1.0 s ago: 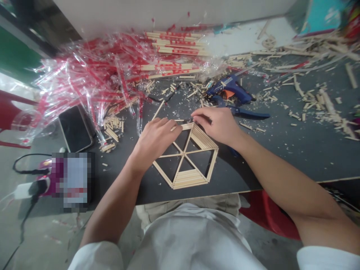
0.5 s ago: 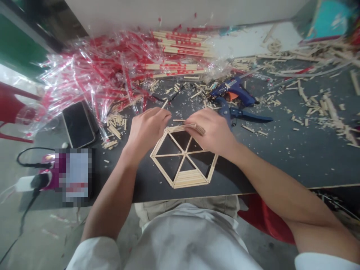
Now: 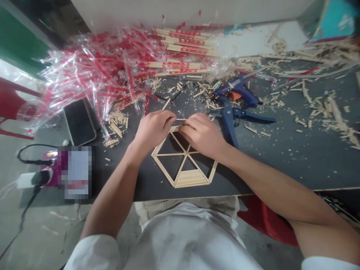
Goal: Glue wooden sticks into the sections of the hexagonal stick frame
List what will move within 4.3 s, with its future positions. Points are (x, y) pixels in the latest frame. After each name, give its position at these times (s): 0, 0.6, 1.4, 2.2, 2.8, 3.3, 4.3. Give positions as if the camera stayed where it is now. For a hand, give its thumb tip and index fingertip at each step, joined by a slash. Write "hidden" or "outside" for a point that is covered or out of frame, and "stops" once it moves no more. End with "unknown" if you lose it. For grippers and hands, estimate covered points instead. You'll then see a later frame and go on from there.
blue hot glue gun: (238, 89) (238, 89) (238, 89) (238, 89) (236, 87) (228, 91) (212, 98)
left hand: (173, 118)/(175, 121) (173, 119)/(176, 121) (176, 119)/(177, 121) (172, 116)/(173, 117) (178, 131)/(176, 121) (165, 139)/(158, 136) (180, 126)/(183, 121)
right hand: (183, 129)/(179, 134) (184, 126)/(186, 129) (220, 95)/(217, 108) (248, 79)/(240, 82) (227, 95)/(238, 83) unknown

